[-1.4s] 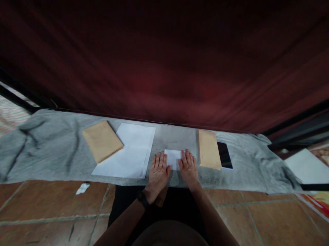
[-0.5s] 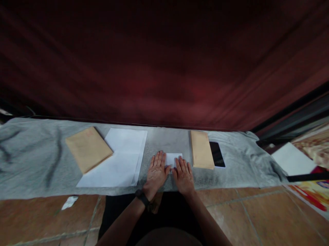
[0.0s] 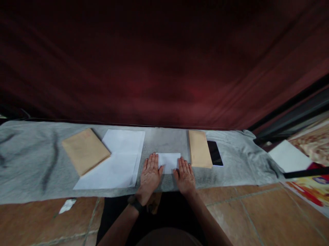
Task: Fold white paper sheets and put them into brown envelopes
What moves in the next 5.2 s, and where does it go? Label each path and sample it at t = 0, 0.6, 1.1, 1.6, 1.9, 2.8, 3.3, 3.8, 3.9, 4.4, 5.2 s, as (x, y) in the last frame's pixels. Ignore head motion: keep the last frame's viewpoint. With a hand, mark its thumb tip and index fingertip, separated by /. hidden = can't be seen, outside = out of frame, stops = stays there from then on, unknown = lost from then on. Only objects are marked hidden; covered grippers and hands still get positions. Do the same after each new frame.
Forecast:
left hand: (162, 167)/(157, 155) (169, 170)/(167, 158) (165, 170)/(163, 159) (165, 170)/(162, 158) (168, 168)/(167, 157) (166, 170)/(162, 158) (163, 174)/(161, 162) (155, 172)/(162, 168) (156, 171)/(162, 169) (155, 162)/(154, 153) (164, 164)/(164, 156)
right hand: (175, 171)/(179, 159) (175, 171)/(179, 160) (172, 168)/(173, 158) (173, 166)/(177, 156) (174, 167)/(177, 156) (172, 175)/(172, 163) (174, 180)/(177, 167) (176, 177)/(176, 166) (179, 174)/(177, 166) (182, 158)/(179, 159) (168, 172)/(168, 161)

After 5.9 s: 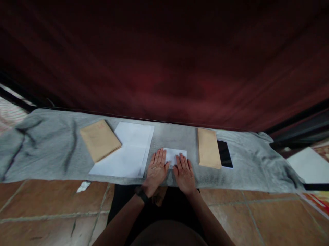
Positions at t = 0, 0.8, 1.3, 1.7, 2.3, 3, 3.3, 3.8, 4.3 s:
brown envelope: (100, 140) (100, 140) (100, 140) (100, 140) (100, 140) (100, 140) (100, 140) (98, 139) (75, 142)
left hand: (168, 163)/(166, 151) (168, 164)/(166, 152) (168, 164)/(167, 152) (169, 164)/(166, 153) (169, 165)/(166, 153) (166, 168)/(164, 156) (137, 160)/(138, 150) (104, 151)/(87, 150) (83, 152)/(79, 155)

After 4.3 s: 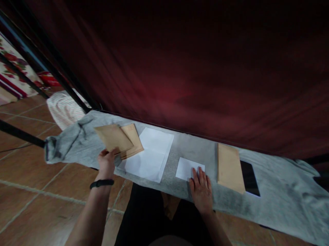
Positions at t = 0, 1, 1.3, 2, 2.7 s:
brown envelope: (114, 139) (175, 171) (177, 172) (180, 181) (185, 179)
left hand: (118, 148)/(115, 150) (185, 189)/(186, 191) (185, 198)/(190, 175) (178, 200)/(189, 170) (185, 191)/(194, 170)
right hand: (191, 182)/(193, 170) (192, 182)/(188, 179) (196, 182)/(193, 176) (200, 186)/(197, 179) (208, 188)/(208, 187)

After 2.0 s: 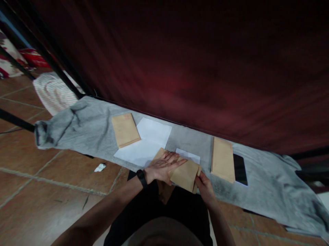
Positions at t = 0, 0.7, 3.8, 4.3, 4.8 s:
brown envelope: (176, 170) (180, 168) (191, 189) (181, 170) (161, 155)
left hand: (172, 187)/(185, 160) (180, 179)/(189, 160) (176, 188)/(193, 177) (167, 174)/(182, 160) (152, 162)/(157, 144)
right hand: (194, 174)/(191, 169) (202, 177)/(201, 176) (175, 176)/(178, 165) (203, 179)/(199, 172) (194, 165)/(200, 164)

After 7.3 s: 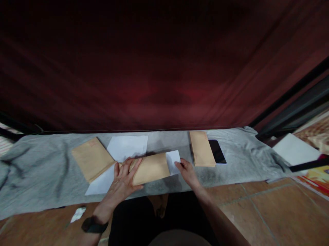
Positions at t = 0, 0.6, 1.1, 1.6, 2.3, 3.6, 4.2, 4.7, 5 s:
brown envelope: (146, 169) (151, 171) (158, 164) (165, 157) (167, 161) stops
left hand: (140, 181)/(140, 159) (146, 181)/(145, 160) (147, 176)/(146, 158) (172, 171)/(169, 169) (162, 173)/(160, 170) (173, 173)/(175, 163) (167, 178)/(171, 173) (162, 185)/(168, 176) (176, 192)/(177, 178)
right hand: (176, 163)/(176, 166) (172, 168)/(169, 169) (176, 166)/(174, 165) (178, 171)/(177, 165) (180, 176)/(173, 170) (179, 177)/(174, 170) (178, 177)/(174, 172) (179, 185)/(176, 173) (180, 185)/(176, 173)

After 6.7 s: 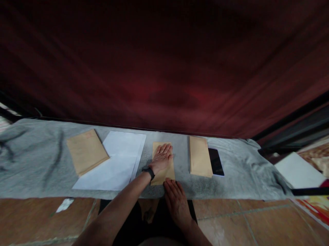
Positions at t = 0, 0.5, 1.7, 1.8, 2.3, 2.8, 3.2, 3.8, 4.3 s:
brown envelope: (163, 163) (163, 162) (163, 162) (163, 162) (176, 150) (164, 161) stops
left hand: (171, 156)/(173, 148) (167, 197)/(168, 179) (157, 184)/(154, 171) (158, 182)/(153, 168) (167, 172)/(164, 164) (158, 174)/(156, 173) (167, 174)/(169, 165) (170, 149)/(170, 142) (169, 169)/(173, 160)
right hand: (170, 195)/(164, 184) (168, 196)/(164, 184) (169, 193)/(168, 180) (168, 192)/(167, 180) (180, 172)/(176, 177) (170, 182)/(163, 184) (166, 192)/(165, 179) stops

